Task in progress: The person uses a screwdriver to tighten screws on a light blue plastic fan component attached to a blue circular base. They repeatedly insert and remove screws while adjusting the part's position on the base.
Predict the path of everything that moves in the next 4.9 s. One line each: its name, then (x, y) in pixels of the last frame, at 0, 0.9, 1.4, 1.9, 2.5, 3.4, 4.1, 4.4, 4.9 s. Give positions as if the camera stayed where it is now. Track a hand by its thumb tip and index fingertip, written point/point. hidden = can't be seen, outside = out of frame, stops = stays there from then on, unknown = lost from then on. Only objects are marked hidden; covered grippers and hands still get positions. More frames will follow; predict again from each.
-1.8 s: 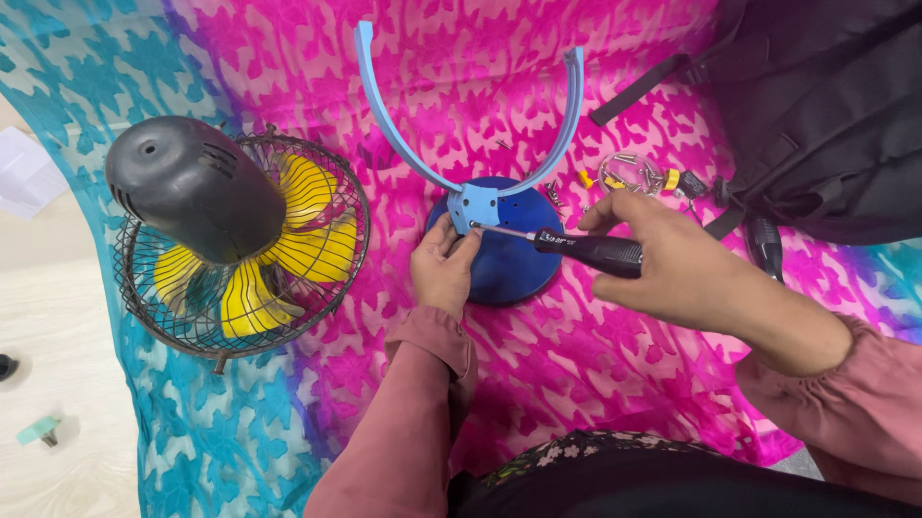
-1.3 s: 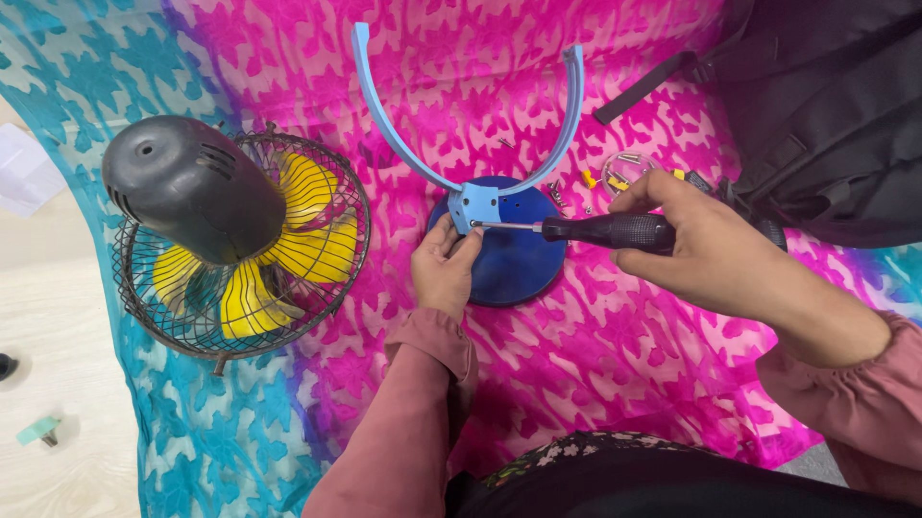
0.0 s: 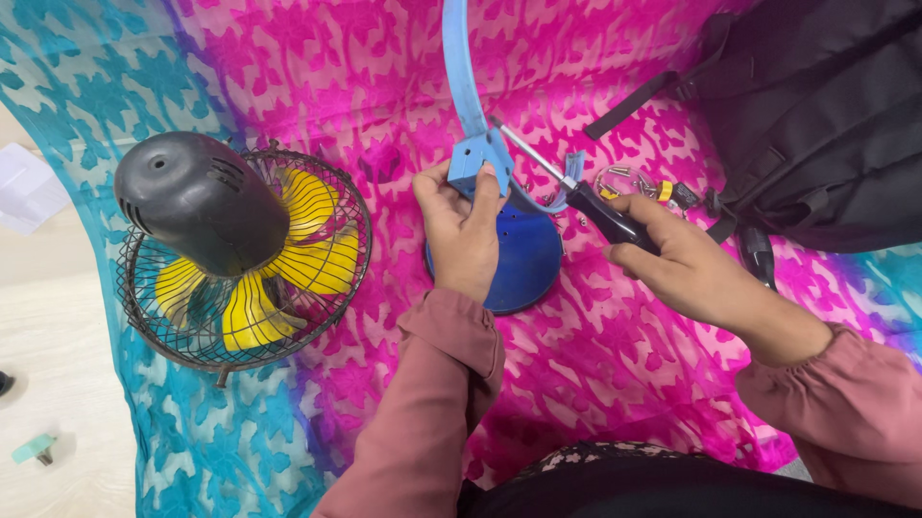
light blue U-shaped fan bracket: (478, 158) (575, 160) (584, 166) (536, 127) (449, 209) (476, 214) stops
black-handled screwdriver: (583, 199) (655, 117) (657, 123) (675, 106) (559, 227) (530, 265) (528, 270) (532, 269) (541, 268)
left hand: (487, 174)/(461, 168) (579, 204)/(572, 112) (576, 202)/(587, 118) (573, 154)/(514, 91) (427, 209)/(447, 195) (490, 234)/(464, 216) stops
right hand: (615, 254)/(600, 207) (633, 164)/(612, 168) (620, 166)/(605, 167) (657, 157)/(640, 160) (588, 262)/(565, 206) (545, 292)/(531, 248) (545, 298)/(534, 257) (557, 281)/(542, 263) (577, 285)/(553, 258)

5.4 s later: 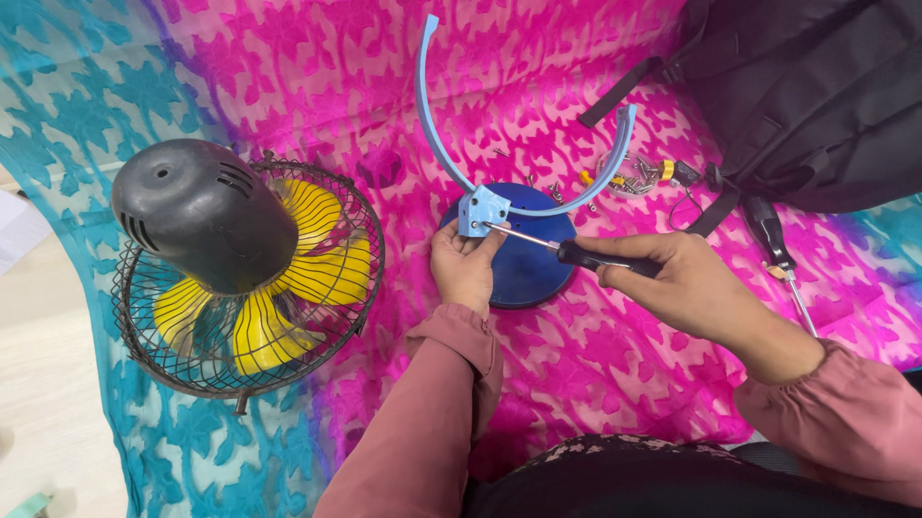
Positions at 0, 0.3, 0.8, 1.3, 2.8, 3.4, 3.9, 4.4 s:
black-handled screwdriver: (572, 253) (565, 253) (561, 253) (549, 255) (557, 246) (554, 255) (550, 260) (562, 251)
right hand: (606, 278)/(585, 245) (603, 278)/(576, 247) (589, 284)/(566, 241) (574, 303)/(553, 246) (589, 258)/(588, 235) (573, 268)/(593, 290) (571, 299)/(581, 247) (604, 295)/(608, 257)

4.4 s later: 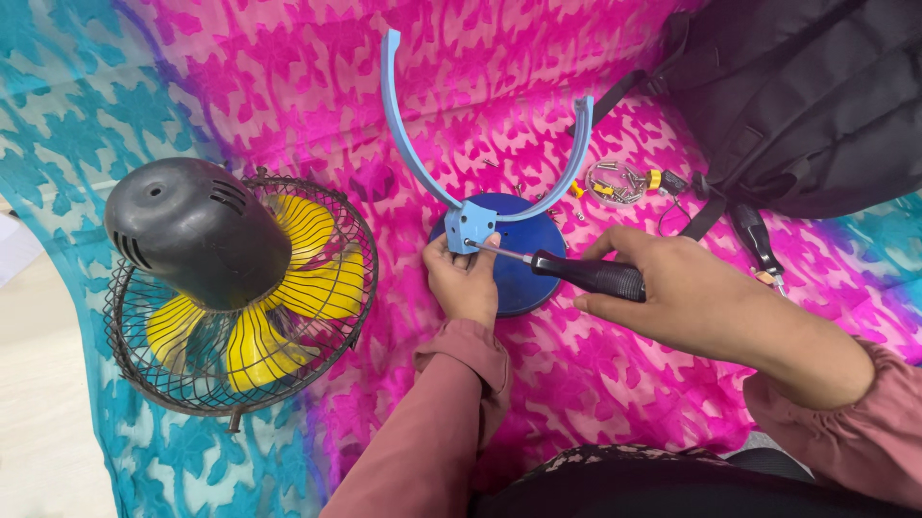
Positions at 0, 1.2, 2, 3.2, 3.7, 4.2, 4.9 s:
black-handled screwdriver: (552, 265) (546, 270) (550, 268) (539, 272) (542, 276) (527, 292) (545, 281)
right hand: (594, 307)/(597, 269) (575, 303)/(584, 265) (573, 305)/(567, 256) (553, 291)/(547, 260) (554, 302)/(552, 267) (541, 359)/(536, 307) (560, 278)/(546, 288)

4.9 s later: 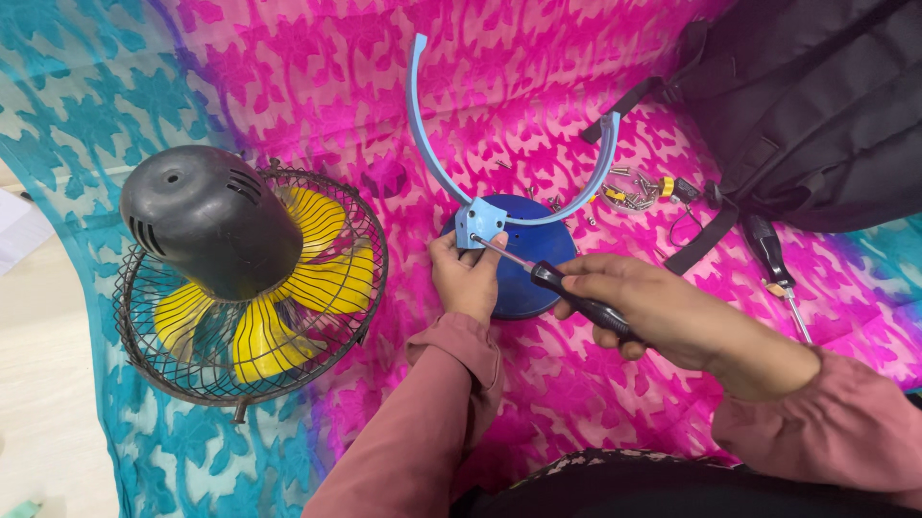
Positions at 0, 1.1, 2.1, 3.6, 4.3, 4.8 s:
right hand: (567, 277)/(553, 286) (564, 298)/(561, 267) (579, 276)/(562, 291) (592, 300)/(573, 270) (567, 318)/(564, 285) (577, 329)/(558, 273)

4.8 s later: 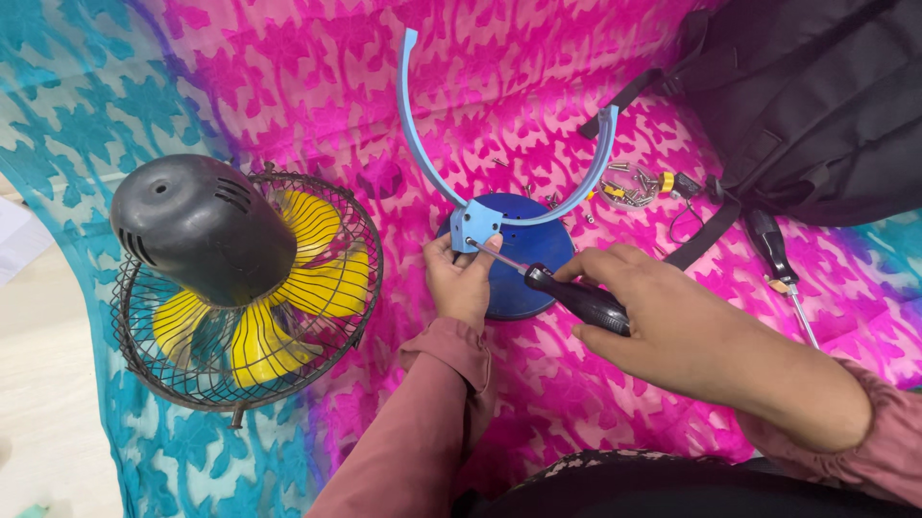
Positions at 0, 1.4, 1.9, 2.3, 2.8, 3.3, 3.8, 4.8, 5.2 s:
black-handled screwdriver: (545, 281) (550, 275) (550, 271) (553, 281) (544, 291) (558, 282) (553, 286) (564, 275) (555, 281)
left hand: (495, 239)/(458, 231) (493, 238)/(455, 230) (497, 242)/(458, 231) (500, 242)/(460, 231) (498, 240)/(460, 221) (503, 243)/(464, 224) (500, 239)/(462, 220) (502, 240)/(467, 214) (506, 242)/(471, 217)
right hand: (576, 330)/(556, 273) (587, 253)/(562, 285) (574, 305)/(561, 255) (566, 320)/(579, 281) (563, 294)/(555, 327) (591, 318)/(576, 283) (593, 279)/(564, 282) (620, 271)/(586, 296) (579, 338)/(570, 282)

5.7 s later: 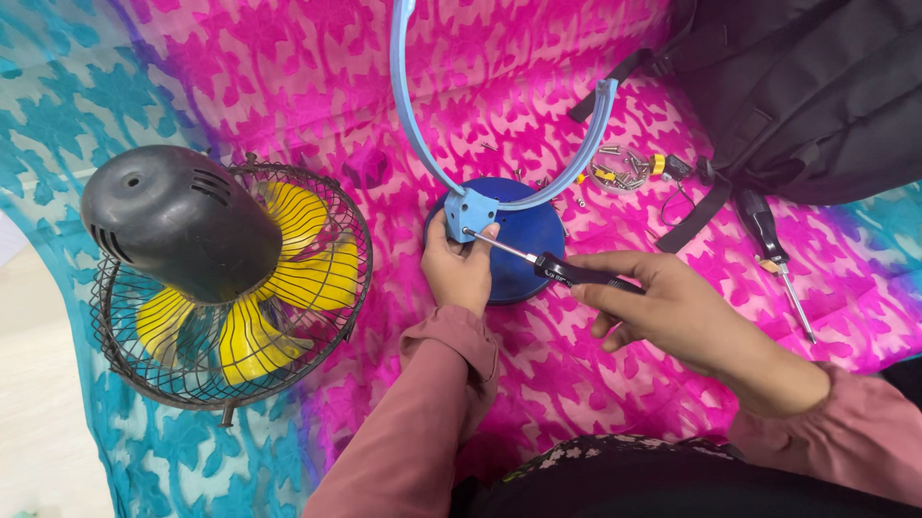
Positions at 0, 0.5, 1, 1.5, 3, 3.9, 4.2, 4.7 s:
black-handled screwdriver: (553, 268) (548, 275) (557, 269) (542, 282) (549, 269) (547, 269) (541, 287) (546, 286)
right hand: (583, 296)/(564, 271) (581, 316)/(563, 261) (585, 262)/(566, 266) (561, 322)/(548, 262) (603, 242)/(560, 285) (592, 255)/(556, 260) (567, 338)/(564, 314) (573, 311)/(557, 296)

